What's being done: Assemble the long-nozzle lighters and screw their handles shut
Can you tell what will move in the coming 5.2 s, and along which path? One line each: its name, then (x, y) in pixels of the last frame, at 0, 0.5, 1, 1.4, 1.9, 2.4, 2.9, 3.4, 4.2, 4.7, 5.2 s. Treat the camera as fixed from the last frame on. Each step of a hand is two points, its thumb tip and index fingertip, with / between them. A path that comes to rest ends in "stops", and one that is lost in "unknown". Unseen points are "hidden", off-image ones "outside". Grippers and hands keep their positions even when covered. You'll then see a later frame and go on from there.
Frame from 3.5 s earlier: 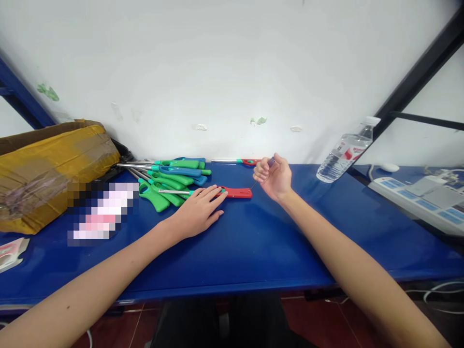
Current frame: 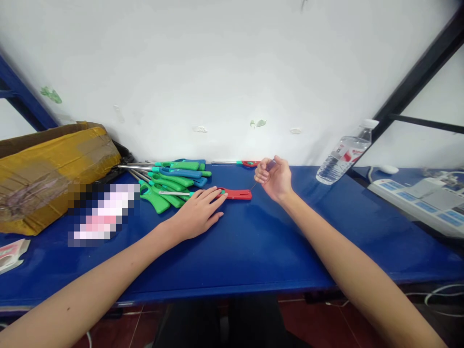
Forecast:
right hand: (273, 151)/(268, 169) (273, 150)/(267, 170) (272, 152)/(266, 171) (272, 151)/(267, 170) (268, 153)/(262, 173) (266, 151)/(259, 163) (268, 149)/(263, 163) (269, 148)/(266, 166) (269, 146)/(266, 164) (267, 150)/(265, 163) (272, 149)/(271, 166)

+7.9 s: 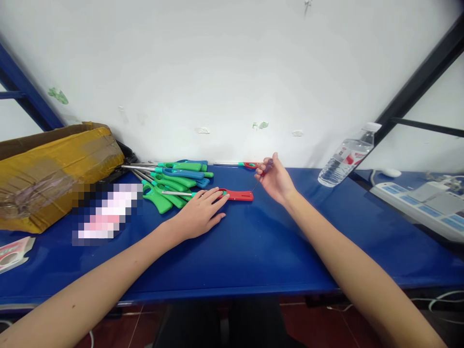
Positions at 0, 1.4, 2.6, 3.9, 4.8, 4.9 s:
small screwdriver: (268, 167) (269, 168) hidden hidden (262, 188) (262, 188)
right hand: (273, 148)/(269, 164) (273, 152)/(271, 164) (254, 186)/(248, 186) (251, 192)/(251, 197) (257, 187)/(255, 188) (258, 186)/(256, 187)

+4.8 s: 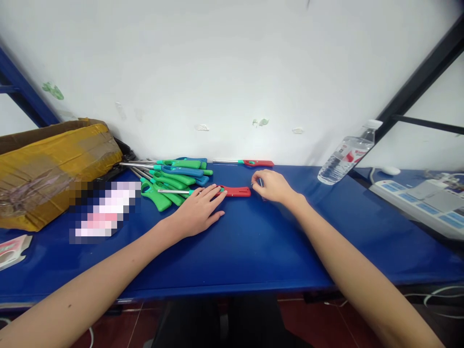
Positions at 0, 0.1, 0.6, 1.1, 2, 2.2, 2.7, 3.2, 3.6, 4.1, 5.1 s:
red lighter handle body with green trigger: (234, 192) (234, 192) (234, 192) (232, 192) (226, 190) (228, 190) (237, 189) (240, 195) (243, 198) (233, 200) (249, 199)
red handle cover half: (236, 191) (236, 191) (236, 191) (233, 191) (227, 189) (229, 188) (238, 188) (241, 194) (245, 197) (233, 199) (251, 197)
long metal nozzle with green collar and wires: (182, 192) (182, 192) (182, 192) (175, 192) (171, 196) (171, 194) (202, 191) (202, 197) (210, 201) (217, 201) (216, 204)
right hand: (256, 185)/(254, 186) (257, 184)/(255, 185) (257, 184)/(255, 179) (264, 182)/(261, 179) (238, 189)/(230, 187) (240, 186)/(235, 191) (250, 190)/(245, 186) (249, 202)/(245, 194) (255, 203)/(248, 196) (230, 203)/(224, 199) (233, 205)/(229, 204)

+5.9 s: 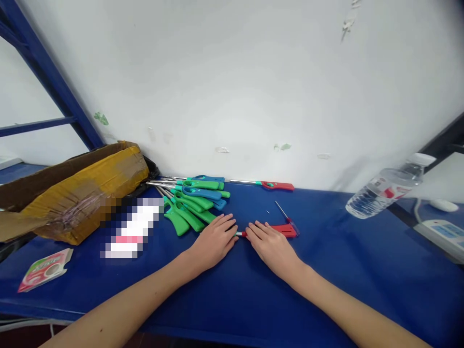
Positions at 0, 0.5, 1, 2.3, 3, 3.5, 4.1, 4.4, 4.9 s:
red lighter handle body with green trigger: (273, 231) (272, 233) (271, 236) (263, 231) (263, 233) (263, 235) (263, 236) (263, 238) (269, 241)
red handle cover half: (274, 229) (273, 229) (273, 230) (264, 224) (264, 225) (262, 218) (262, 216) (261, 216) (267, 216)
right hand: (253, 236)/(245, 230) (251, 235)/(245, 230) (251, 234)/(247, 233) (264, 227)/(262, 223) (265, 231)/(261, 223) (266, 221)/(260, 219) (265, 221)/(261, 216) (266, 220)/(261, 217) (270, 215)/(268, 216)

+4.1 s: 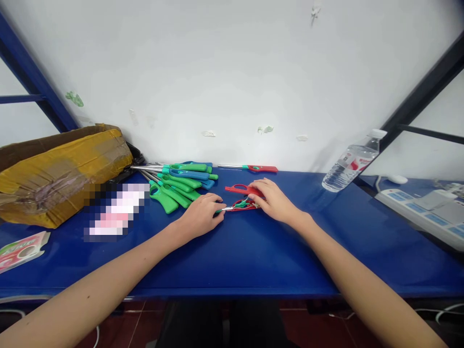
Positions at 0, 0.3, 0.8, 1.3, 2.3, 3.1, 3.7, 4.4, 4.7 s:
red handle cover half: (247, 190) (247, 191) (253, 190) (257, 184) (249, 198) (246, 197) stops
long metal nozzle with green collar and wires: (221, 210) (222, 210) (225, 211) (225, 211) (225, 211) (225, 211) (221, 212) (223, 199) (220, 193)
left hand: (223, 211)/(228, 209) (223, 211)/(228, 209) (222, 212)/(227, 210) (223, 213)/(229, 212) (225, 213)/(231, 210) (225, 214)/(230, 212) (225, 211)/(226, 214) (224, 201)/(228, 198) (220, 194)/(223, 189)
right hand: (250, 195)/(247, 192) (251, 193)/(247, 194) (255, 189)/(254, 193) (261, 181)/(262, 188) (256, 183)/(253, 184) (256, 201)/(254, 195) (262, 215)/(264, 210) (261, 203)/(264, 201) (257, 197)/(257, 197)

